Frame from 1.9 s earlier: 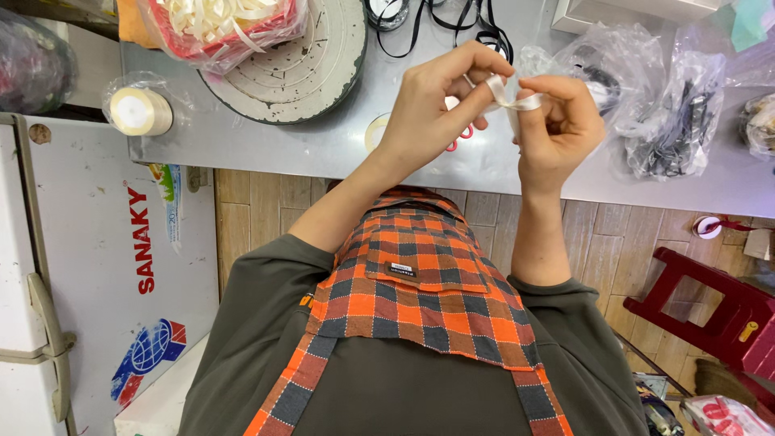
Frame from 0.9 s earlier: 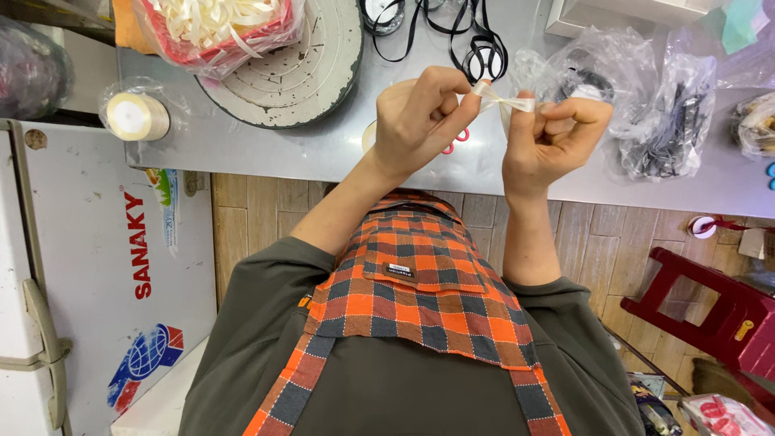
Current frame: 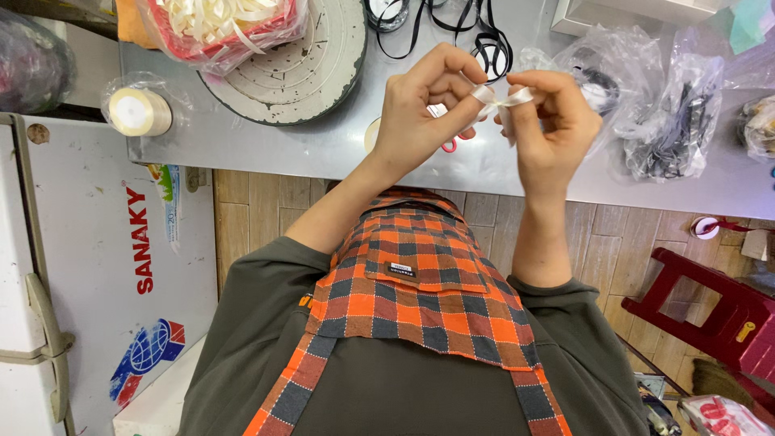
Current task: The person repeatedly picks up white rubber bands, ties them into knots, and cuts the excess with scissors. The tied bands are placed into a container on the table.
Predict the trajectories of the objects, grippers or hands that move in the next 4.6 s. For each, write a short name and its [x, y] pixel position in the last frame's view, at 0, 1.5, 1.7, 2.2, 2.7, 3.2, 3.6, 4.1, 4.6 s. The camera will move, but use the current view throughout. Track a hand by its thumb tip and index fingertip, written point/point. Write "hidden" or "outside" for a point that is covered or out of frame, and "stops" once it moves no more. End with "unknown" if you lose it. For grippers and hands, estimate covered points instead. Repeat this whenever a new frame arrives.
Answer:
red-handled scissors: [451, 138] [451, 138] [451, 138] [451, 138] [448, 138] [482, 135] [470, 141] [461, 140] [452, 134]
white ribbon bow: [500, 102] [490, 110] [511, 85] [495, 61] [478, 51] [458, 38] [469, 47] [284, 32] hidden
left hand: [482, 97]/[479, 76] [482, 105]/[477, 68] [480, 121]/[481, 72] [475, 99]/[461, 71] [465, 90]/[466, 77] [446, 100]/[458, 55] [452, 114]/[469, 66] [285, 31]/[268, 38] [205, 40]/[203, 41]
right hand: [518, 91]/[517, 80] [500, 114]/[506, 102] [520, 91]/[524, 88] [486, 105]/[489, 89] [446, 147]/[459, 126] [483, 171]/[478, 129] [472, 182]/[463, 143] [464, 166]/[462, 138] [451, 152]/[452, 135]

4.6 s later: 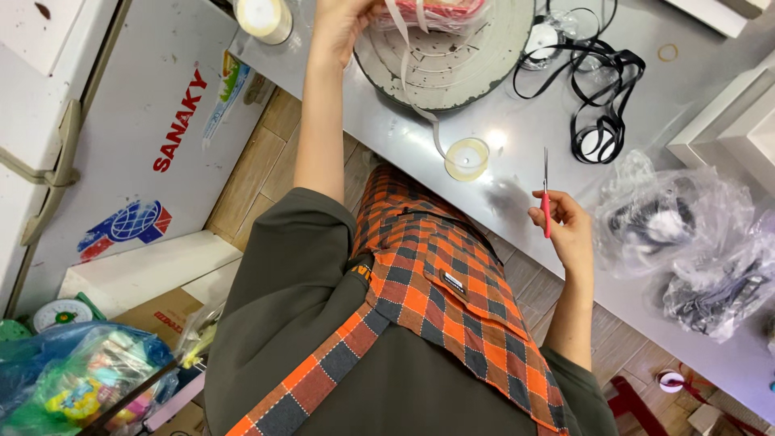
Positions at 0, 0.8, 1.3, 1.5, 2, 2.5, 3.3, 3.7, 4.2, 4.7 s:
red-handled scissors: [546, 199] [565, 209] stops
white ribbon bow: hidden [556, 135] [612, 159] [585, 172] [590, 190] [633, 218] [630, 205] [618, 208] [615, 214] [614, 219]
left hand: outside [563, 120]/[575, 77] [580, 150]/[560, 155] [585, 169]/[562, 169] [597, 181]/[575, 176] [587, 191]/[575, 194] [607, 207]/[634, 199] [609, 223]/[634, 210] [594, 220]/[627, 209] [619, 204]/[617, 175]
right hand: [529, 211]/[536, 195] [544, 155]/[554, 147] [664, 178]/[683, 163] [593, 199]/[597, 181] [598, 202]/[588, 196] [704, 256]/[681, 246] [638, 213]/[626, 206] [615, 208]/[610, 201] [608, 224]/[604, 207] [625, 231]/[616, 226]

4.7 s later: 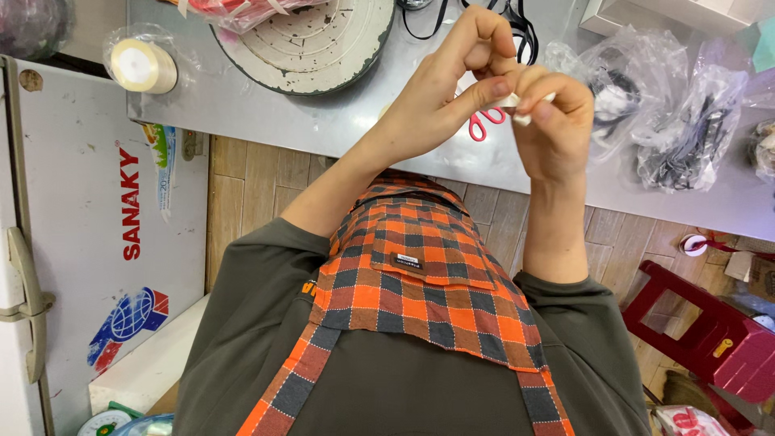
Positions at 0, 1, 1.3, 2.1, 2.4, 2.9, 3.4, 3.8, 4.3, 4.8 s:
white ribbon bow: [518, 104] [523, 92] [515, 79] [520, 90] [527, 93] [526, 93] [553, 93] [531, 111] [521, 107] [510, 114]
left hand: [512, 87]/[498, 60] [495, 87]/[492, 82] [488, 64]/[489, 45] [512, 101]/[486, 51] [502, 114]/[495, 59] [511, 104]/[501, 48] [511, 126]/[536, 55] [514, 99]/[527, 80] [514, 83]/[511, 67] [509, 87]/[506, 74]
right hand: [535, 111]/[527, 110] [541, 106]/[560, 100] [560, 104]/[578, 99] [506, 150]/[520, 74] [518, 96]/[519, 86] [526, 98]/[532, 94] [556, 98]/[562, 100] [517, 110]/[537, 125] [530, 127]/[556, 116] [512, 121]/[519, 123]

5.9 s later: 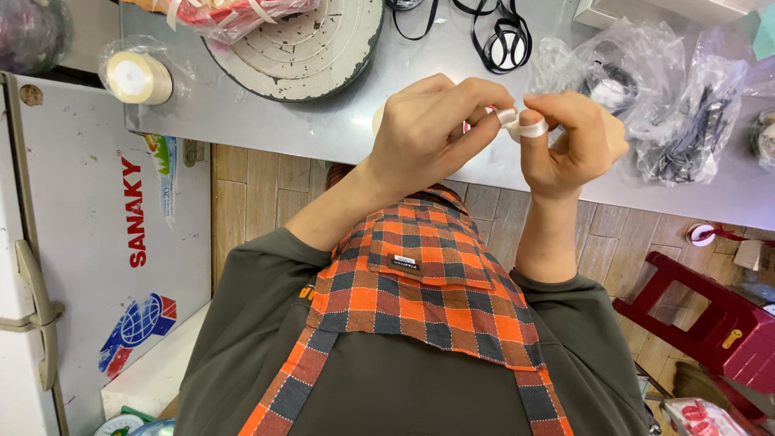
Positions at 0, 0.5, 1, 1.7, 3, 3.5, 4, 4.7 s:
white ribbon bow: [517, 124] [516, 113] [521, 93] [514, 106] [508, 98] [509, 118] [534, 89] [513, 42]
left hand: [501, 113]/[503, 104] [491, 104]/[485, 99] [498, 103]/[483, 53] [493, 103]/[508, 81] [484, 85]/[480, 57] [503, 102]/[507, 61] [501, 126]/[497, 83] [489, 113]/[507, 77]
right hand: [525, 103]/[534, 99] [537, 97]/[549, 84] [545, 83]/[569, 87] [530, 89]/[555, 96] [520, 95]/[554, 107] [520, 127]/[534, 114] [539, 96]/[552, 89] [466, 140]/[481, 130]

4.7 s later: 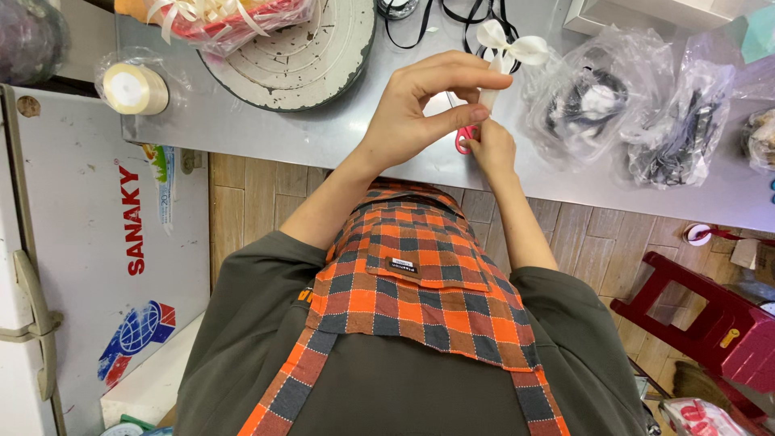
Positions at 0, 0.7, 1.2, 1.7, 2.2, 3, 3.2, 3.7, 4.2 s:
red-handled scissors: [465, 133] [480, 143] [466, 148] [450, 140] [477, 128] [509, 96] stops
white ribbon bow: [507, 48] [485, 60] [458, 56] hidden hidden hidden hidden hidden hidden
white ribbon bow: hidden hidden hidden hidden [343, 98] [523, 138] [487, 131] [535, 140] [510, 131]
left hand: [485, 118]/[502, 82] [459, 122]/[478, 86] [433, 119]/[447, 76] [253, 3]/[252, 12] [346, 102]/[315, 50] [486, 98]/[477, 117] [483, 116]/[467, 125] [462, 125]/[459, 129] [481, 118]/[483, 119]
right hand: [463, 144]/[478, 133] [477, 187]/[476, 138] [468, 185]/[466, 145] [453, 162]/[453, 137] [477, 141]/[493, 121] [596, 141]/[546, 130] [516, 135]/[488, 135] [583, 166]/[573, 171] [536, 157]/[543, 145]

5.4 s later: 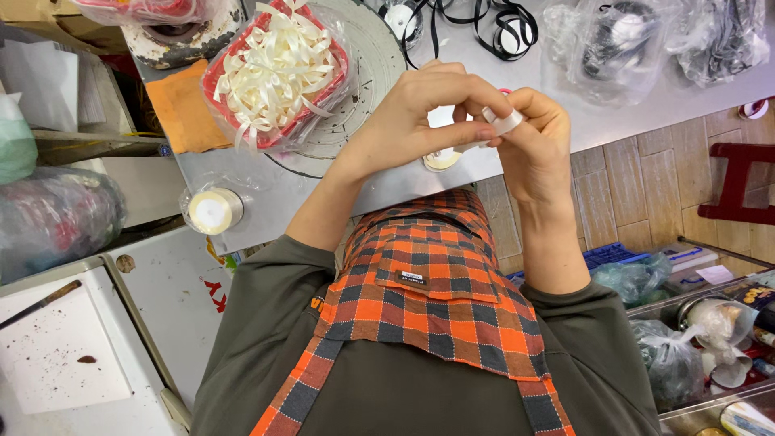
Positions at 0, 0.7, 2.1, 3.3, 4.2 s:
left hand: [492, 137]/[503, 115] [483, 126]/[493, 99] [466, 97]/[461, 90] [483, 105]/[494, 79] [495, 106]/[491, 93]
right hand: [504, 118]/[495, 117] [496, 118]/[490, 107] [556, 122]/[564, 116] [485, 110]/[504, 99] [543, 104]/[538, 90]

